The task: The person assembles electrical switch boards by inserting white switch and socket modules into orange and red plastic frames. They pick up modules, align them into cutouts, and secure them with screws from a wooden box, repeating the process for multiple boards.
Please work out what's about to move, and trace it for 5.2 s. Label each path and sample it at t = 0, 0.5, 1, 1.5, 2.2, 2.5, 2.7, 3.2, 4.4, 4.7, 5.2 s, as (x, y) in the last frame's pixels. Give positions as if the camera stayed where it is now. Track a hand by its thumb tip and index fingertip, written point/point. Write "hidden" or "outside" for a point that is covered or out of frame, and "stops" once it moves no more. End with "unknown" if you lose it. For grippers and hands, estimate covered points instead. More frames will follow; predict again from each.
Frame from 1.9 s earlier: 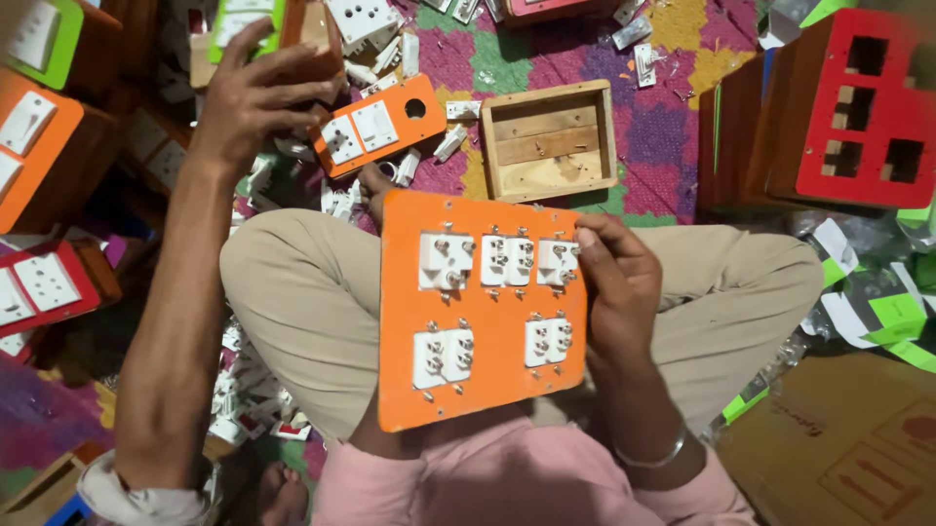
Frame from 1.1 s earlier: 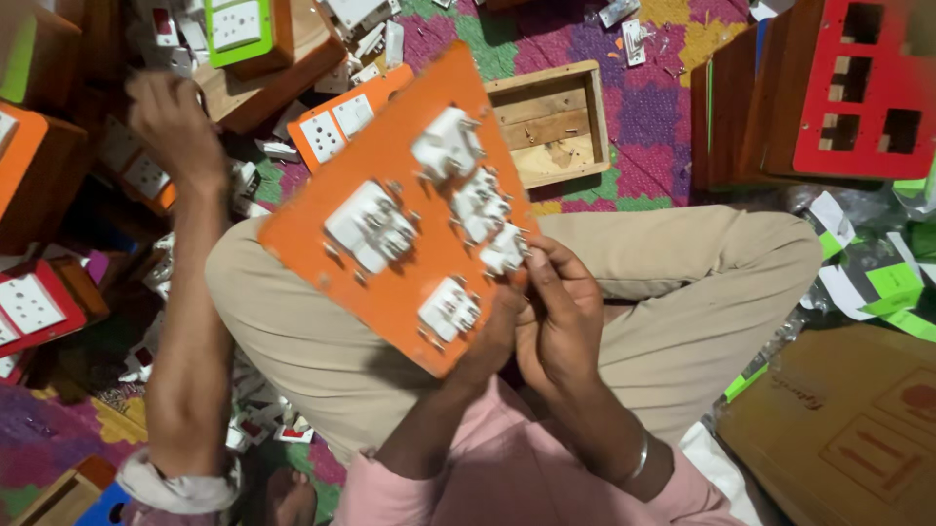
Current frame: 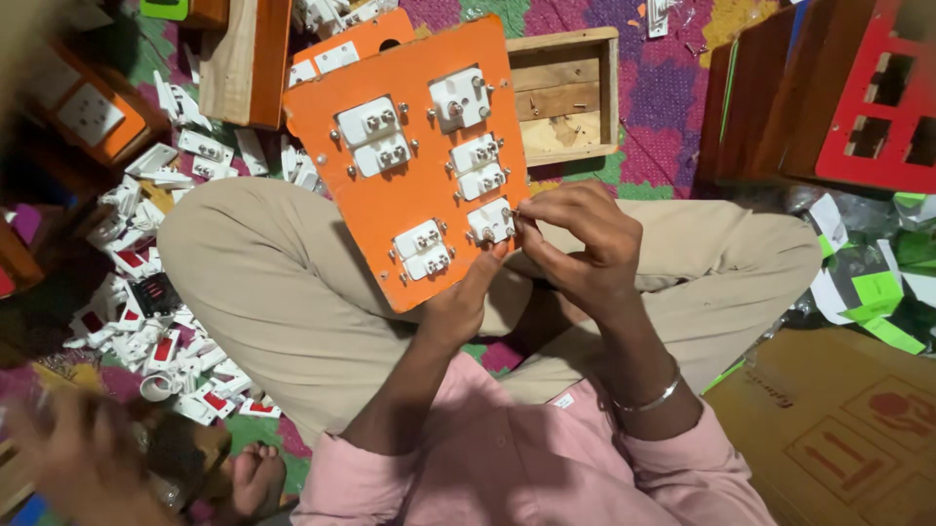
orange faceplate with white switches and sockets: (412, 164) (445, 159) (445, 162) (442, 160) (456, 158) (455, 157) (452, 157) (439, 155) (408, 169) (386, 163) (377, 156)
left hand: (491, 253)/(498, 236) (502, 251)/(510, 227) (501, 257)/(512, 240) (503, 257)/(513, 245) (505, 256)/(516, 234) (503, 255)/(517, 235) (504, 255)/(518, 237) (499, 253)/(509, 233) (468, 256)/(463, 226) (439, 245)/(437, 219) (426, 228)/(432, 208)
right hand: (523, 224)/(528, 206) (530, 233)/(535, 210) (532, 234)/(540, 210) (530, 231)/(537, 209) (536, 235)/(540, 213) (536, 234)/(543, 213) (535, 234)/(543, 213) (533, 249)/(544, 227) (487, 271)/(502, 211) (463, 255)/(482, 210) (459, 259)/(477, 197)

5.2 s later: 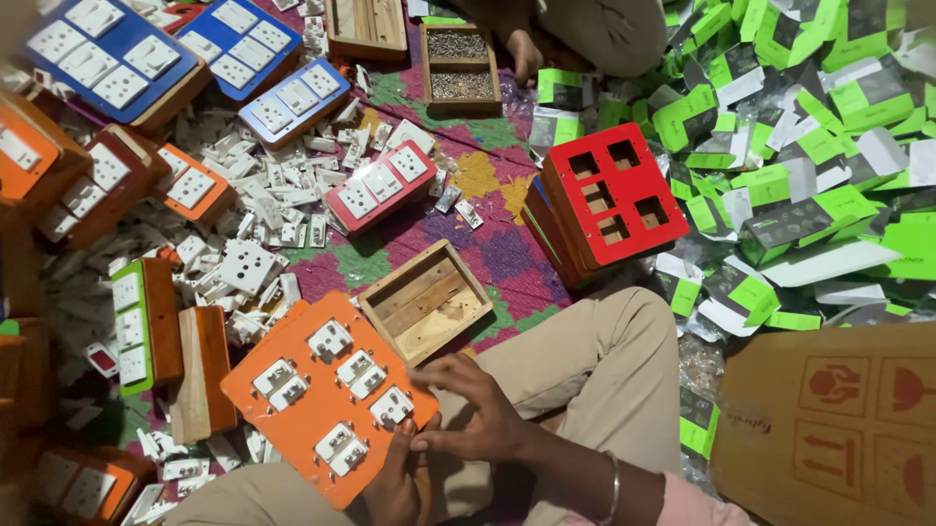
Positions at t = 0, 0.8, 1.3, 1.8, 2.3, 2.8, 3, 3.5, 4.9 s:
orange faceplate with white switches and sockets: (331, 397) (337, 396) (335, 397) (435, 342) (492, 326) (607, 286) (609, 296) (648, 318) (630, 319)
left hand: (402, 433)/(402, 413) (409, 425)/(401, 406) (410, 420)/(396, 400) (409, 411)/(398, 375) (389, 350)/(342, 313) (420, 320)/(417, 309) (431, 314)/(430, 310) (407, 341)/(418, 322) (421, 320)/(417, 315)
right hand: (420, 448)/(413, 388) (419, 449)/(413, 388) (419, 453)/(414, 390) (571, 293)/(495, 303) (577, 297)/(555, 308) (651, 252)/(617, 239) (658, 259)/(622, 249) (683, 275)/(647, 260) (674, 275)/(638, 261)

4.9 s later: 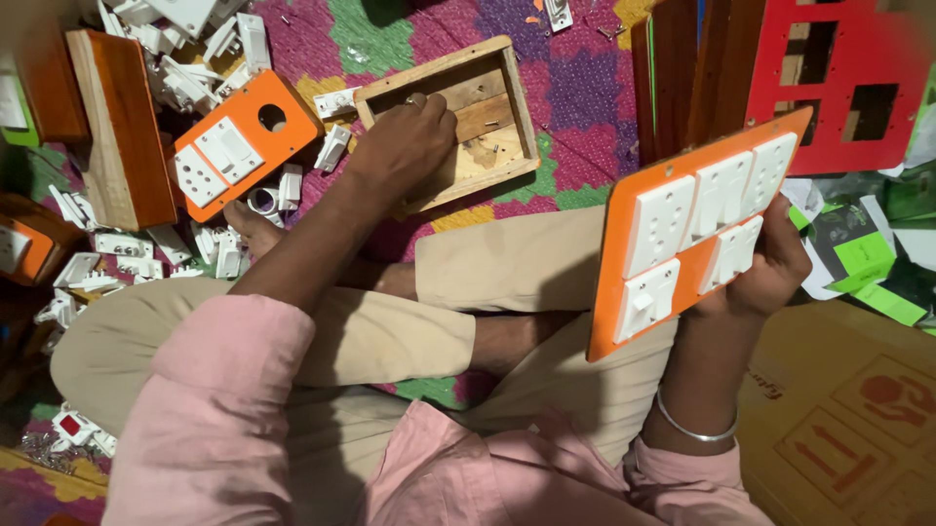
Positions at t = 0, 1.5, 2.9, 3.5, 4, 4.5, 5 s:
orange faceplate with white switches and sockets: (695, 231) (710, 234) (714, 217) (719, 216) (708, 223) (708, 227) (709, 208)
left hand: (438, 135)/(435, 127) (541, 99)/(547, 84) (511, 145)/(508, 142) (507, 121)/(503, 117) (475, 155)/(471, 150) (508, 124)/(504, 104) (522, 65)/(521, 53)

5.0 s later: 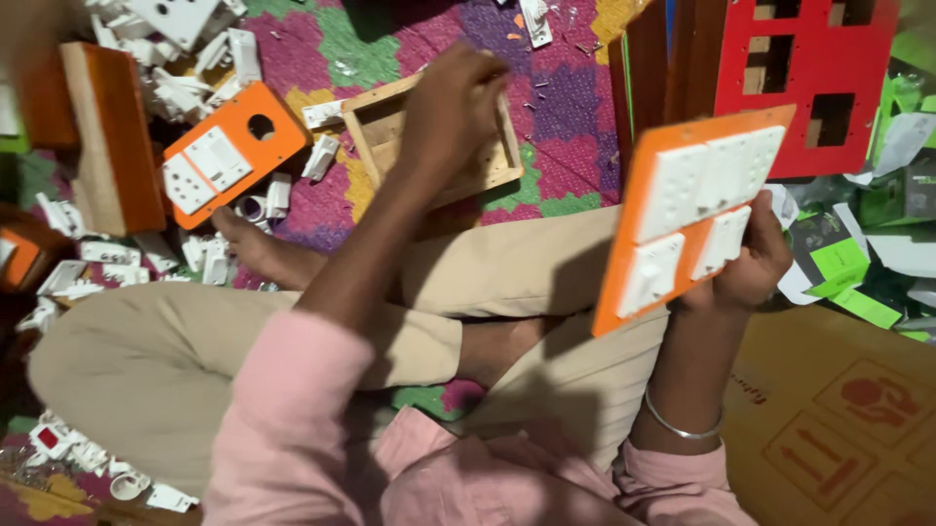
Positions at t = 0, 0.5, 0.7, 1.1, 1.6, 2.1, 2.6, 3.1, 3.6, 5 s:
orange faceplate with white switches and sockets: (690, 216) (447, 141) (439, 124) (451, 125) (450, 132) (492, 88) (459, 143) (461, 141) (459, 135) (474, 148)
wooden switch box with orange sides: (433, 134) (433, 134) (433, 134) (435, 147) (436, 148) (473, 126) (448, 161) (451, 165) (450, 164) (462, 192)
left hand: (506, 79)/(505, 69) (364, 119)/(391, 124) (361, 111)/(365, 91) (381, 114)/(367, 79) (391, 137)/(368, 95) (370, 177)/(338, 151) (393, 156)/(369, 112) (434, 205)/(375, 123) (424, 197)/(381, 119) (414, 207)/(414, 170)
right hand: (769, 200)/(738, 163) (529, 111)/(514, 122) (502, 86)/(495, 87) (511, 86)/(518, 74) (510, 94)/(512, 85) (566, 132)/(582, 115) (531, 118)/(540, 105) (517, 186)/(509, 108) (506, 185)/(509, 97) (562, 72)/(549, 68)

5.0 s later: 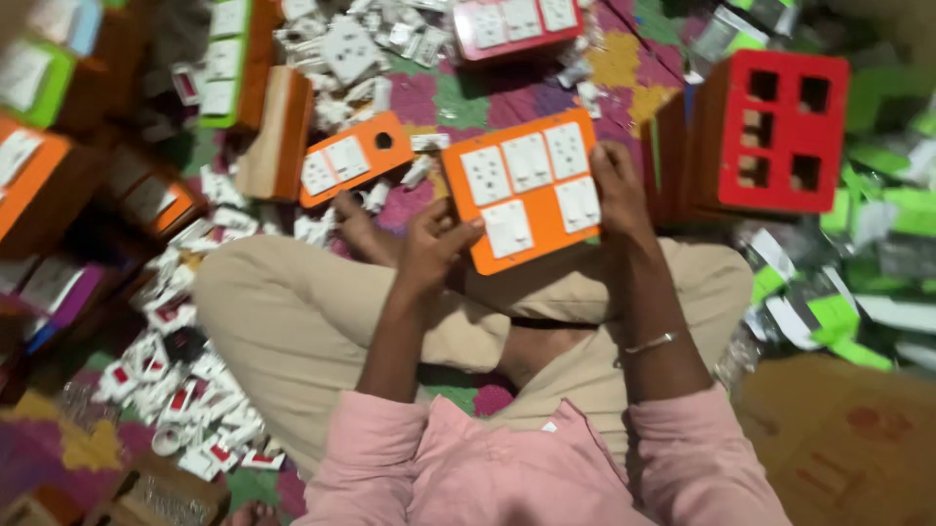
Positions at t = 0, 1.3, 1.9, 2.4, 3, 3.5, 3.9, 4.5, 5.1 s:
orange faceplate with white switches and sockets: (526, 190) outside outside hidden hidden hidden hidden hidden hidden
wooden switch box with orange sides: (526, 200) outside outside hidden hidden hidden hidden hidden hidden
left hand: (475, 226)/(476, 202) outside outside (97, 238)/(56, 228) (470, 240)/(454, 250) (466, 250)/(441, 254) (476, 234)/(456, 232) (485, 215)/(475, 216) (497, 220)/(489, 216)
right hand: (601, 142)/(590, 141) (622, 170)/(618, 146) (618, 143)/(612, 143) (566, 187)/(568, 180) (529, 167)/(531, 156) (502, 170)/(506, 161) (497, 178)/(502, 169) (491, 218)/(499, 215) (687, 151)/(751, 109)

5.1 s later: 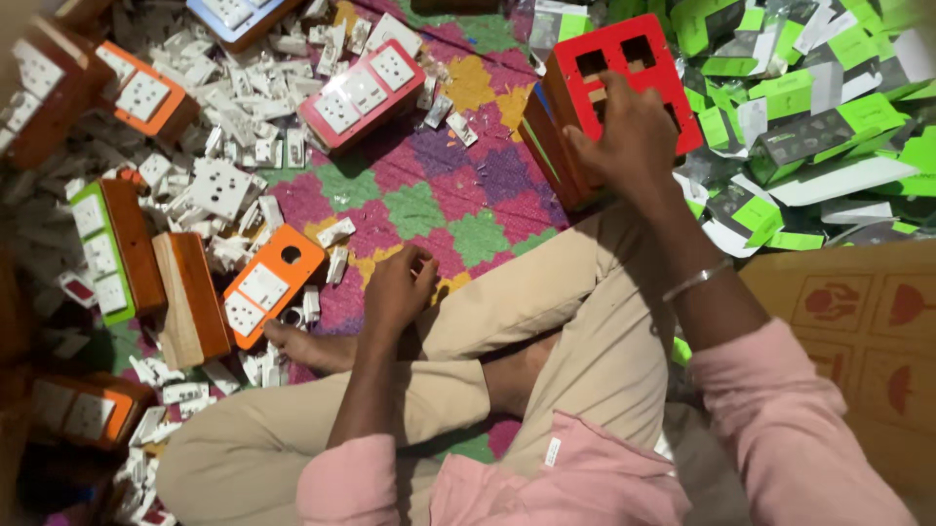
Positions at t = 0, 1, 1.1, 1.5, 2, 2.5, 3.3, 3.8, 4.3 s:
red faceplate with five cutouts: (626, 88) (418, 230) (402, 244) (419, 228) (420, 234) (419, 236) (460, 277) (455, 278) (427, 226)
wooden switch box with orange sides: (573, 117) (378, 244) (357, 250) (414, 244) (416, 239) (407, 235) stops
left hand: (436, 262)/(429, 261) (458, 282)/(411, 246) (427, 283)/(400, 251) (394, 238)/(370, 220) (385, 237)/(359, 243) (377, 230)/(355, 229) (424, 385)/(413, 379) (359, 271)/(356, 267) (375, 231)/(357, 229)
right hand: (568, 130)/(602, 73) (418, 223)/(419, 176) (432, 227)/(424, 192) (440, 183)/(440, 167) (441, 195)/(459, 178) (449, 195)/(466, 181) (554, 267)/(582, 269) (511, 197)/(504, 184) (461, 182)/(466, 163)

